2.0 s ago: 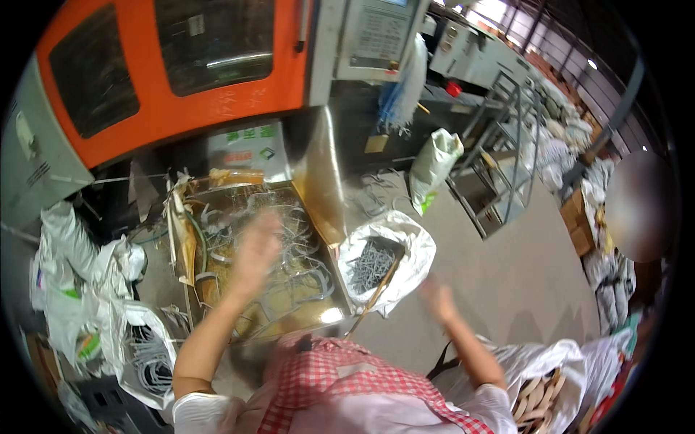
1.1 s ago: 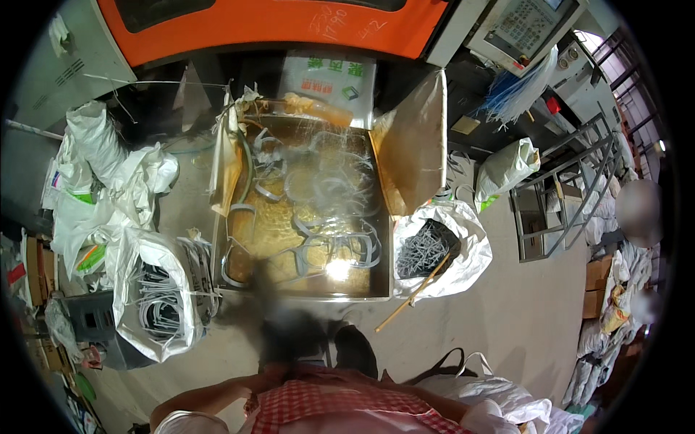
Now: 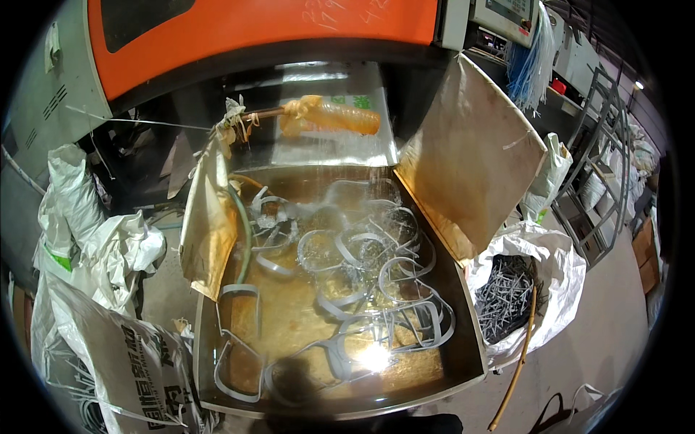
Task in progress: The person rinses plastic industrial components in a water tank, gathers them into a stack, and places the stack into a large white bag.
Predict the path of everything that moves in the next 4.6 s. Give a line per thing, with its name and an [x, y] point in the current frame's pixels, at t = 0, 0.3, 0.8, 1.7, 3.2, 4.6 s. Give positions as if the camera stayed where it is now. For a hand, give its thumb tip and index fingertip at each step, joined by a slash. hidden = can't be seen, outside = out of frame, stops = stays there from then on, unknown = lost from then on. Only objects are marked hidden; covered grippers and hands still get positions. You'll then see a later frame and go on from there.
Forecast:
left hand: [280, 427]/[284, 431] [273, 432]/outside outside outside [340, 433]/[339, 413] [345, 425]/[346, 410]
right hand: [353, 378]/[355, 371] [353, 381]/[357, 374] [390, 414]/[391, 405] [465, 422]/[461, 420] [364, 324]/[380, 317] [346, 299]/[347, 282]

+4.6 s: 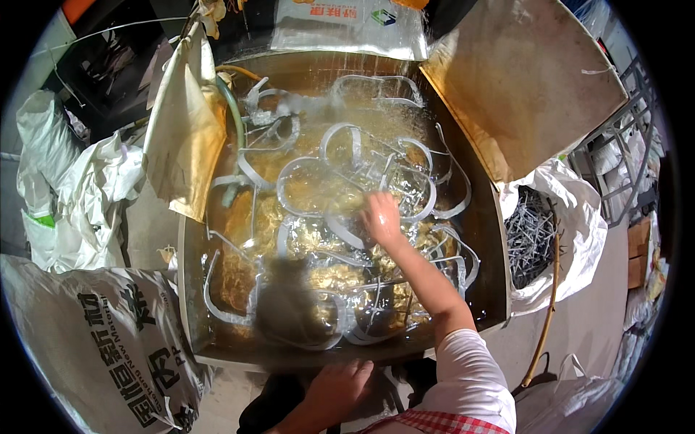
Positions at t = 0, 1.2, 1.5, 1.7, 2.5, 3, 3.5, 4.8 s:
left hand: [368, 383]/[369, 364] [380, 384]/[378, 360] [377, 383]/[377, 360] [379, 382]/[378, 359] [376, 380]/[384, 360] [381, 372]/[381, 351] [364, 354]/[355, 341] [409, 318]/[409, 296]
right hand: [363, 211]/[366, 189] [347, 258]/[354, 241] [356, 254]/[366, 257] [377, 242]/[381, 246] [406, 193]/[410, 174] [347, 280]/[346, 271] [336, 270]/[341, 267] [346, 240]/[343, 240]

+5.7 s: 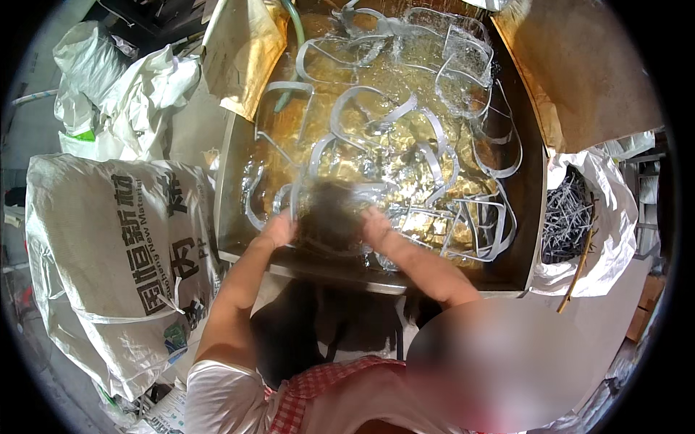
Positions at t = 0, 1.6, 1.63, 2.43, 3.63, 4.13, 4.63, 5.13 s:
stack of gray plastic handles: [299, 201] [357, 178] [359, 166] [330, 197] [252, 206] [278, 178] [305, 184] [307, 186]
small bunch of gray plastic handles: hidden hidden hidden hidden [346, 125] [372, 141] [426, 129] [441, 135]
left hand: [295, 223]/[289, 215] [358, 219]/[356, 184] [352, 210]/[346, 173] [296, 269]/[294, 225] [242, 185]/[253, 176] [300, 181]/[295, 166] [334, 194]/[328, 171] [344, 196]/[342, 174]
right hand: [365, 235]/[357, 226] [409, 178]/[407, 143] [413, 168]/[416, 131] [436, 149]/[426, 137] [352, 174]/[346, 152] [373, 184]/[373, 155] [423, 162]/[442, 150] [445, 172]/[461, 141]

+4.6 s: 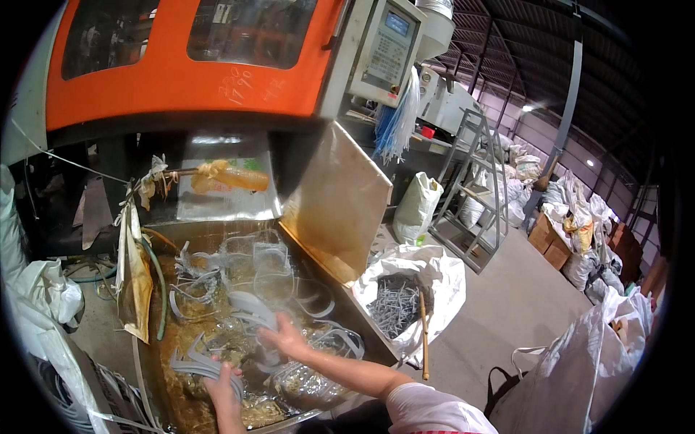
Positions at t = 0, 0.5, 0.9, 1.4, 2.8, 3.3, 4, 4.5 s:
stack of gray plastic handles: [206, 367] [208, 364] [214, 366] [210, 371] [214, 332] [188, 340] [235, 330] [81, 295]
small bunch of gray plastic handles: [254, 312] [261, 311] [225, 339] [251, 310] hidden hidden hidden hidden
left hand: [225, 365]/[215, 357] [230, 360]/[224, 353] [238, 361]/[231, 353] [218, 363]/[216, 354] [217, 365]/[197, 354] [203, 368]/[183, 362] [213, 370]/[181, 343] unknown
right hand: [260, 328]/[268, 320] [272, 326]/[273, 309] [249, 352]/[247, 345] [276, 314]/[285, 309] [242, 326]/[234, 312] [250, 351]/[226, 328] [243, 349]/[239, 333] [73, 311]/[67, 283]

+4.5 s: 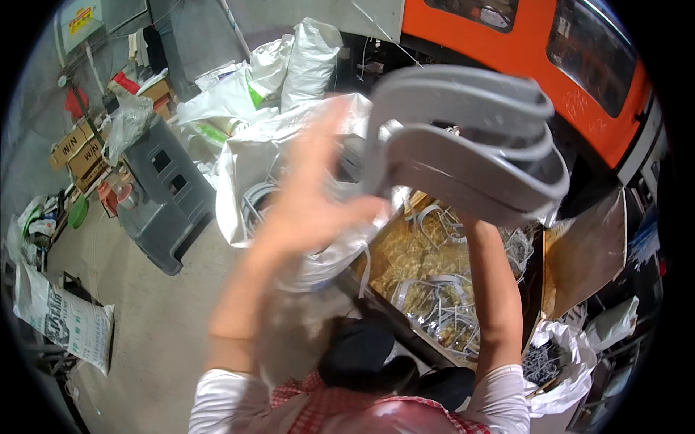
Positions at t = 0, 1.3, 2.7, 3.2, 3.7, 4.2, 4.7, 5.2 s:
stack of gray plastic handles: hidden [374, 290] [463, 255] [461, 260] [469, 292] [467, 263] [457, 265] [441, 248]
single gray plastic handle: hidden hidden hidden hidden hidden [576, 318] [619, 311] hidden
left hand: [381, 212]/[343, 106] [347, 290]/[347, 286] [429, 263]/[430, 261] [453, 289]/[454, 279] [447, 306]/[457, 302] [453, 288]/[457, 278] [460, 277]/[456, 273] [438, 247]/[439, 258]
right hand: [459, 148]/[453, 133] [386, 301]/[385, 294] [467, 261]/[461, 255] [482, 283]/[481, 280] [488, 290]/[492, 281] [547, 344]/[542, 341] [613, 317]/[616, 334] [419, 339]/[423, 333]

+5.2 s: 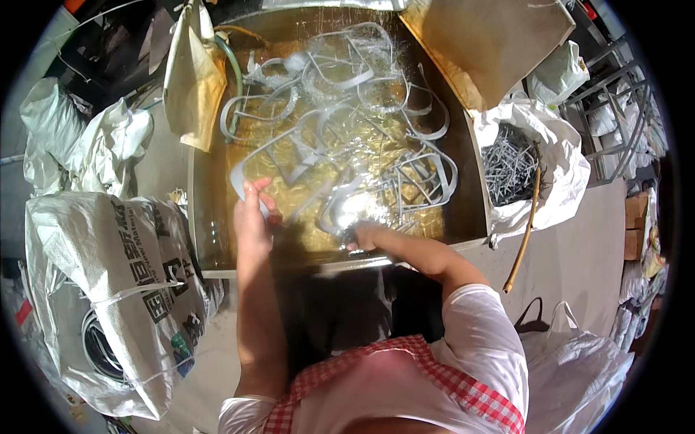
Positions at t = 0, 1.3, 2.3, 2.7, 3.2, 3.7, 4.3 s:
stack of gray plastic handles: [255, 174] [238, 180] [283, 206] [240, 179] [230, 184] [286, 190] [236, 196]
small bunch of gray plastic handles: hidden hidden hidden hidden [356, 145] [380, 59] [378, 116]
left hand: [246, 182]/[268, 182] [249, 190]/[258, 185] [273, 189]/[287, 181] [240, 209]/[250, 187] [237, 259]/[251, 226] [311, 229]/[308, 213] [244, 182]/[243, 179]
right hand: [350, 250]/[351, 235] [362, 191]/[363, 179] [313, 253]/[312, 231] [400, 170]/[383, 185] [394, 145]/[377, 146] [390, 93]/[393, 87] [422, 122]/[416, 123]

